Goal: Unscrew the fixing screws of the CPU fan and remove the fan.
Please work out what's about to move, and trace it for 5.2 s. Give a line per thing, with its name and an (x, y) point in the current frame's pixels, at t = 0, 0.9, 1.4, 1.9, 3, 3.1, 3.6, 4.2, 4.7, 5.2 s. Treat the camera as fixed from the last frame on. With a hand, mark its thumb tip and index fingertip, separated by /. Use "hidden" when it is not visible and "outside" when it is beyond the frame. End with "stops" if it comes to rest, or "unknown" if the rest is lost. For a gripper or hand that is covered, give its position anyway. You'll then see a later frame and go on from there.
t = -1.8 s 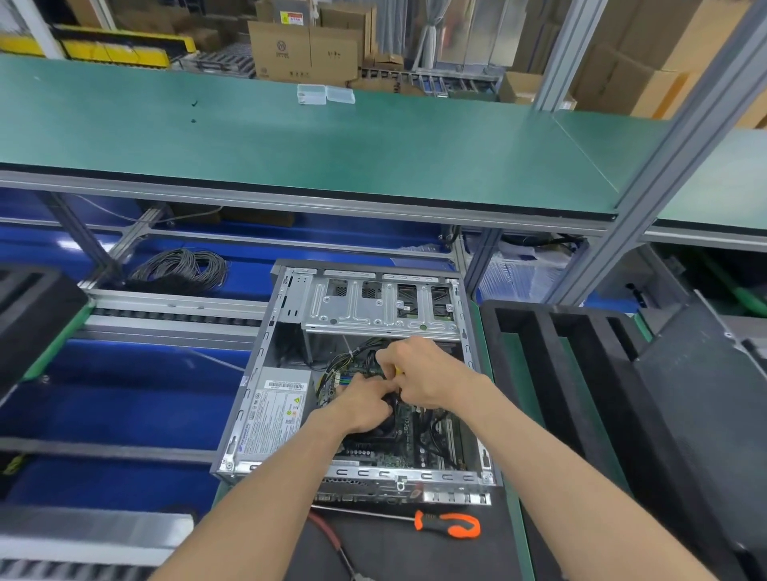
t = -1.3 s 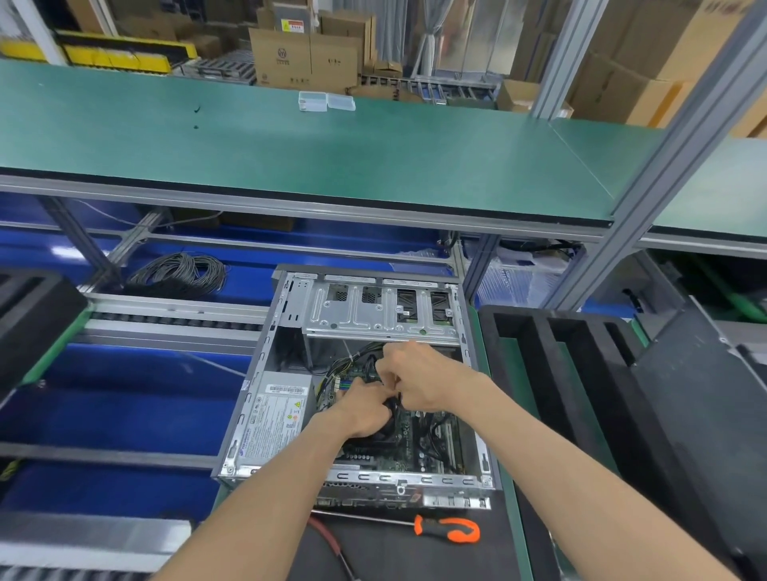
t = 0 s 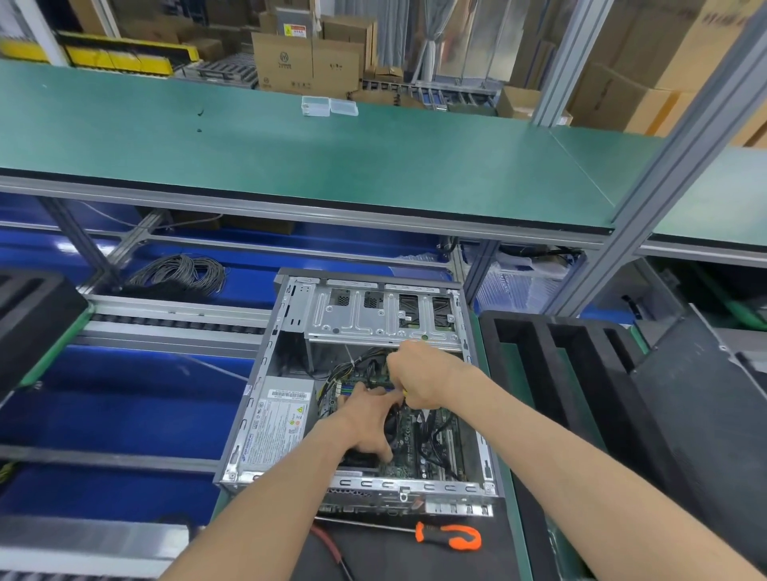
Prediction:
left hand: (389, 460)/(400, 394) (389, 463)/(400, 395) (391, 462)/(399, 398) (391, 460)/(396, 401) (391, 464)/(398, 406) (390, 465)/(398, 407) (390, 465)/(401, 408) (392, 463)/(397, 410) (392, 464)/(399, 411) (390, 464)/(399, 419)
right hand: (410, 384)/(411, 386) (404, 383)/(411, 376) (402, 384)/(405, 380) (405, 384)/(402, 382) (429, 406)/(421, 406) (428, 409)/(419, 408) (427, 416)/(429, 416) (405, 416)/(418, 411) (398, 409)/(399, 398) (412, 433)/(406, 432)

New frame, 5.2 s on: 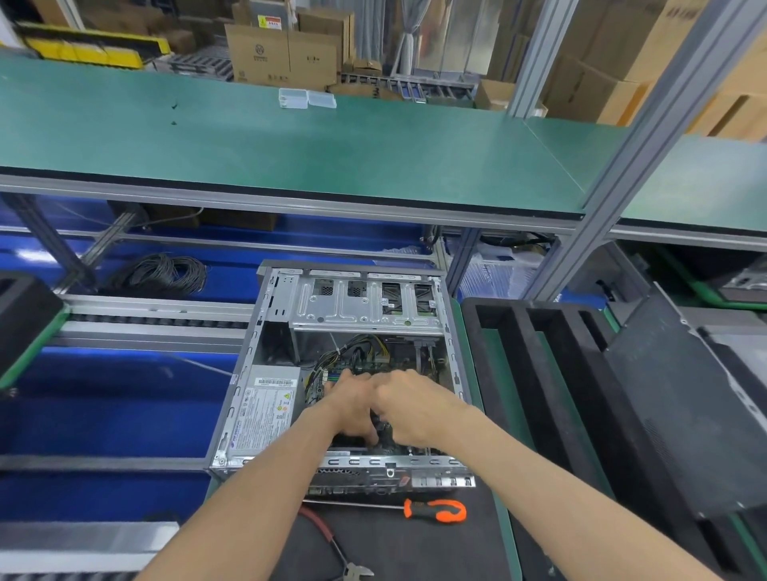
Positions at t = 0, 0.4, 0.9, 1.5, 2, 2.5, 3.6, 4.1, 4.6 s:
yellow and black screwdriver: hidden hidden hidden hidden hidden hidden (348, 351) (337, 362) (323, 361)
left hand: (377, 445)/(385, 403) (378, 444)/(382, 399) (378, 445)/(380, 401) (376, 442)/(372, 413) (379, 448)/(379, 405) (375, 445)/(380, 404) (312, 367)/(330, 384) (321, 379)/(327, 390) (318, 377)/(325, 392)
right hand: (396, 412)/(391, 412) (391, 406)/(390, 402) (388, 404)/(382, 394) (384, 414)/(378, 406) (398, 400)/(387, 405) (391, 406)/(381, 398) (347, 355)/(345, 350) (342, 366)/(339, 361) (326, 361)/(331, 352)

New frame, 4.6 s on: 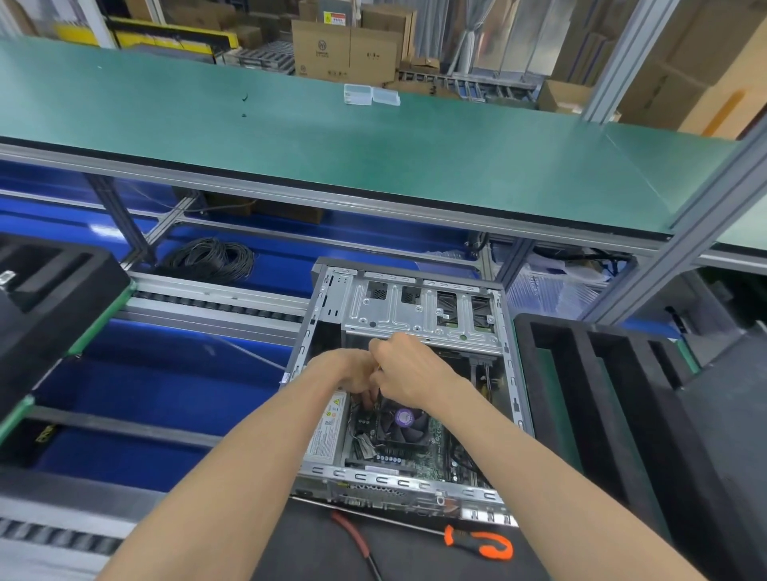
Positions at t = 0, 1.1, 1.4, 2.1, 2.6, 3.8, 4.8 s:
yellow and black screwdriver: (376, 370) (363, 366) (360, 364) (389, 375) (384, 379) (380, 369) (389, 380)
left hand: (366, 383)/(371, 399) (364, 379)/(369, 384) (373, 384)/(381, 378) (374, 344)/(365, 361) (365, 342)/(365, 355) (375, 357)/(377, 352) (392, 343)/(366, 352)
right hand: (378, 370)/(385, 362) (366, 376)/(373, 366) (370, 379)/(374, 358) (367, 383)/(375, 387) (373, 379)/(375, 388) (371, 372)/(372, 380) (365, 375)/(381, 389)

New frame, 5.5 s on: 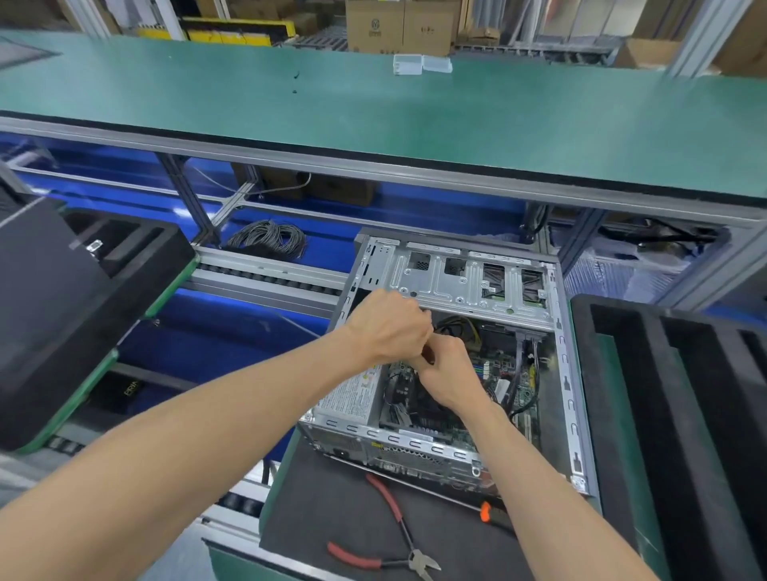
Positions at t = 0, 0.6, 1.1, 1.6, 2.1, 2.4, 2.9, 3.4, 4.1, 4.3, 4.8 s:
yellow and black screwdriver: (427, 353) (428, 352) (430, 352) (422, 349) (427, 351) (430, 352) (430, 353) (427, 352) (405, 346) (398, 344) (432, 339)
left hand: (424, 317)/(402, 330) (428, 313)/(423, 327) (415, 309)/(410, 324) (413, 305)/(401, 321) (425, 308)/(417, 324) (432, 316)/(409, 328) (420, 316)/(410, 328) (416, 309)/(406, 324) (423, 319)/(417, 319) (396, 316)/(377, 332) (419, 314)/(422, 307)
right hand: (408, 350)/(419, 362) (428, 355)/(442, 371) (414, 347)/(422, 357) (402, 344)/(414, 354) (426, 351)/(440, 362) (410, 347)/(426, 361) (409, 349)/(420, 361) (408, 347)/(420, 356) (412, 383)/(421, 342) (409, 410)/(418, 350) (417, 337)/(414, 332)

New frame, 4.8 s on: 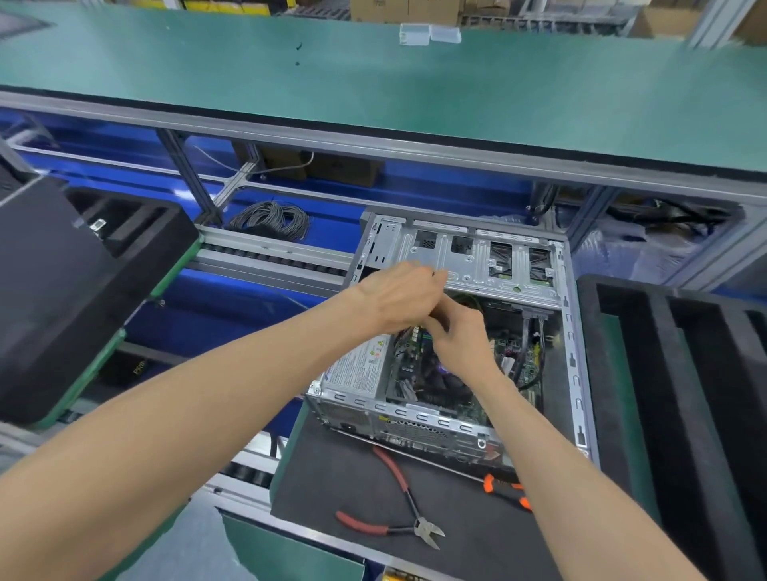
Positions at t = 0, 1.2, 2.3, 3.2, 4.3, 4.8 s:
yellow and black screwdriver: (439, 316) (422, 323) (428, 349) hidden (429, 306) (426, 311)
left hand: (426, 290)/(429, 284) (440, 287)/(405, 298) (433, 322)/(415, 322) (407, 308)/(399, 316) (433, 296)/(435, 286) (428, 301)/(431, 290)
right hand: (424, 315)/(420, 309) (429, 392)/(439, 340) (404, 361)/(420, 359) (398, 352)/(402, 350) (414, 316)/(424, 323) (412, 322)/(428, 328)

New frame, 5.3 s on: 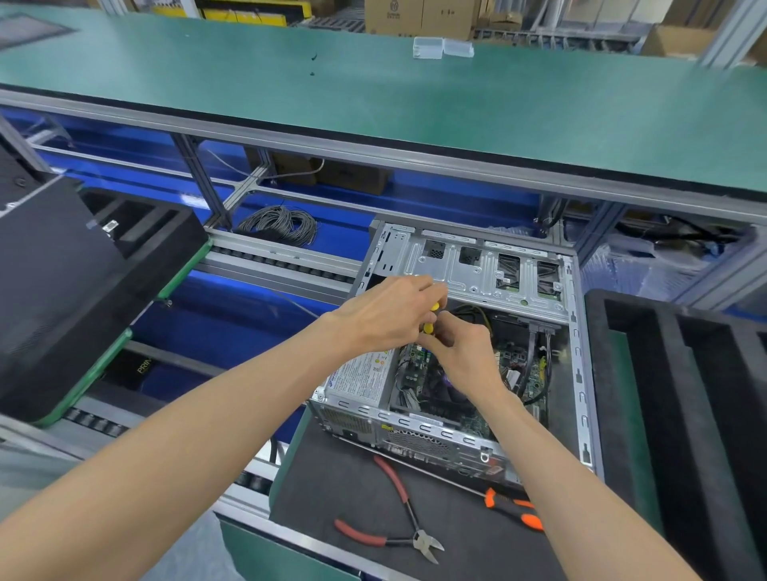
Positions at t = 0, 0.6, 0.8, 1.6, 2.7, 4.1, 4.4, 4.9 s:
left hand: (432, 312)/(437, 303) (405, 312)/(435, 309) (415, 318)/(438, 318) (429, 313)/(445, 308) (445, 306)/(424, 315) (459, 319)/(432, 309) (437, 292)/(425, 307) (427, 292)/(418, 308)
right hand: (415, 332)/(434, 340) (411, 336)/(419, 334) (409, 335)/(433, 335) (426, 334)/(431, 338) (416, 336)/(434, 353) (418, 334)/(421, 349) (426, 330)/(426, 342) (414, 331)/(413, 338)

